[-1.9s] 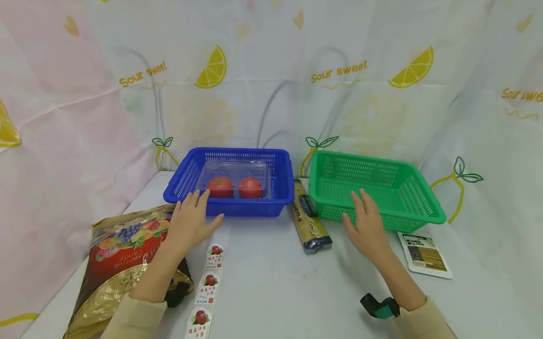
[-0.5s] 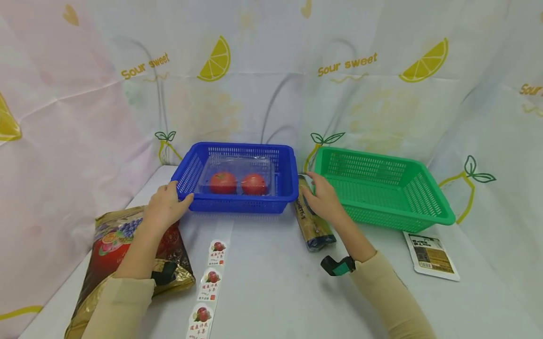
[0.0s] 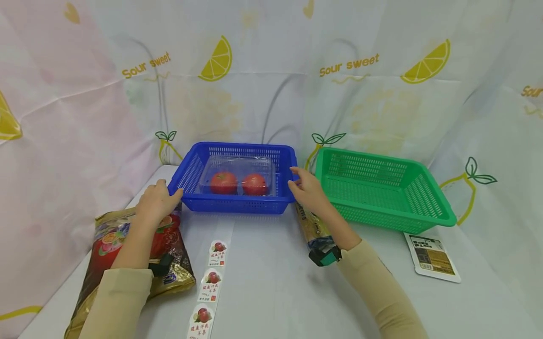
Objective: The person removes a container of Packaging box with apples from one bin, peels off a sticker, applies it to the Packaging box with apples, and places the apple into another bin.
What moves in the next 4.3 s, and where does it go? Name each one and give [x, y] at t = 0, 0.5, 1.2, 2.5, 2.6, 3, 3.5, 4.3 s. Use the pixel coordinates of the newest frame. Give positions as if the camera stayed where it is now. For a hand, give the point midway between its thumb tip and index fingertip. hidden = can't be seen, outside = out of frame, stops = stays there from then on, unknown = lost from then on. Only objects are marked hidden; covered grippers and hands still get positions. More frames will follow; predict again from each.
left hand: [167, 187] [169, 189] [171, 187] [170, 185] [170, 185] [170, 186] [174, 186] [192, 164]
right hand: [285, 174] [272, 175] [266, 179] [258, 179] stops

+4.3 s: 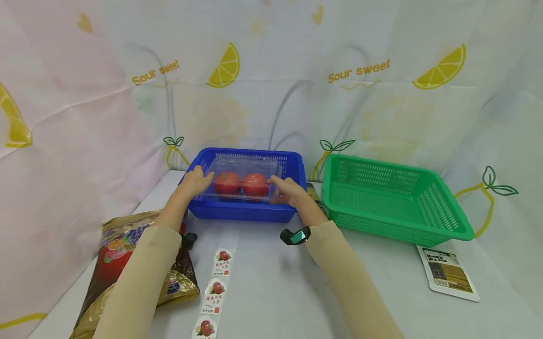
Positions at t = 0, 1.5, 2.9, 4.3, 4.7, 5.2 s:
clear plastic box with two apples: [241, 179] [238, 175] [253, 175] [293, 220] [299, 239] [301, 262]
left hand: [199, 169] [200, 167] [209, 162] [243, 207] [249, 226] [253, 247]
right hand: [265, 185] [263, 179] [289, 167] [336, 214] [341, 235] [343, 258]

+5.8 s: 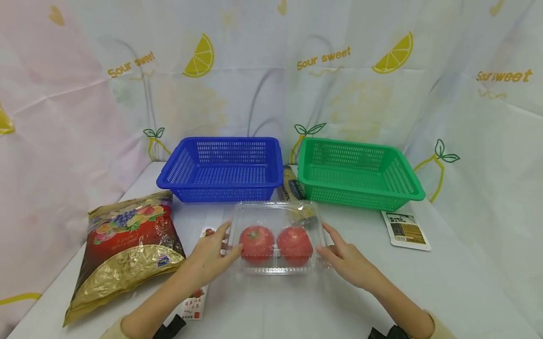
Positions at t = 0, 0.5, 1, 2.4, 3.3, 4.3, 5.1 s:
white strip of apple stickers: [197, 295] [197, 295] [197, 295] [197, 295] [197, 295] [204, 263] [200, 262]
left hand: [232, 234] [234, 243] [237, 243] [213, 231] [197, 238] [202, 253] [200, 250]
right hand: [314, 236] [316, 245] [317, 247] [323, 231] [270, 217] [230, 235] [224, 250]

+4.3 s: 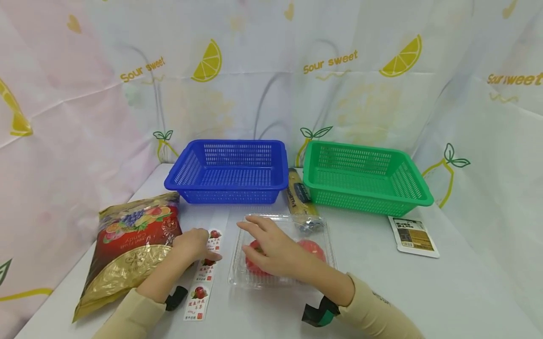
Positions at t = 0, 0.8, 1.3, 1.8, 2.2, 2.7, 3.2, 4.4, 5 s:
white strip of apple stickers: [208, 264] [204, 263] [206, 262] [200, 264] [207, 259] [216, 257] [225, 257] [229, 254] [228, 251]
single apple sticker: [214, 239] [211, 237] [215, 233] [219, 229] [226, 223] [227, 216] [238, 217] [245, 215] [248, 213]
left hand: [207, 254] [204, 251] [202, 246] [209, 233] [217, 233] [224, 234] [230, 239] [240, 236] [238, 228]
right hand: [234, 236] [228, 251] [227, 256] [227, 254] [230, 241] [235, 229] [238, 230] [250, 230] [253, 227]

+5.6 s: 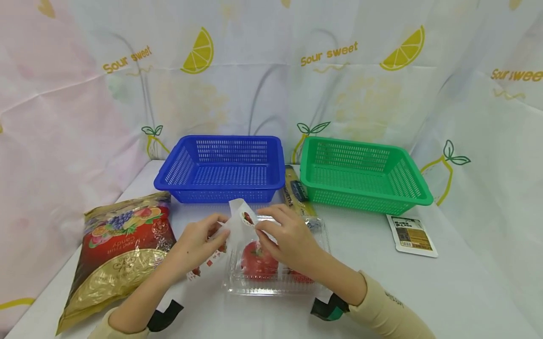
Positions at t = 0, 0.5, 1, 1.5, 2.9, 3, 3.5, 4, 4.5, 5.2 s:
white strip of apple stickers: [224, 242] [206, 252] [199, 255] [199, 256] [212, 263] stops
single apple sticker: [250, 220] [252, 226] [253, 228] [257, 227] [282, 220] [282, 220] [289, 218] [288, 218] [284, 223] [284, 222]
left hand: [225, 229] [209, 226] [196, 234] [191, 242] [209, 243] [215, 240] [244, 232] [258, 231] [267, 229] [272, 224]
right hand: [252, 232] [255, 231] [258, 229] [264, 228] [291, 220] [292, 220] [297, 218] [296, 217] [291, 221] [287, 229]

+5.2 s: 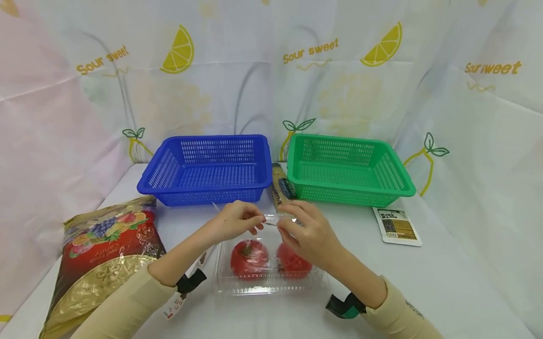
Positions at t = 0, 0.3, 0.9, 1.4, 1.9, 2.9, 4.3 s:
single apple sticker: [271, 220] [270, 227] [270, 233] [269, 239] stops
left hand: [259, 223] [257, 227] [259, 234] [261, 237] [261, 238] [262, 238] [264, 251]
right hand: [275, 227] [272, 232] [270, 241] [270, 245] [269, 247] [270, 252] [266, 238]

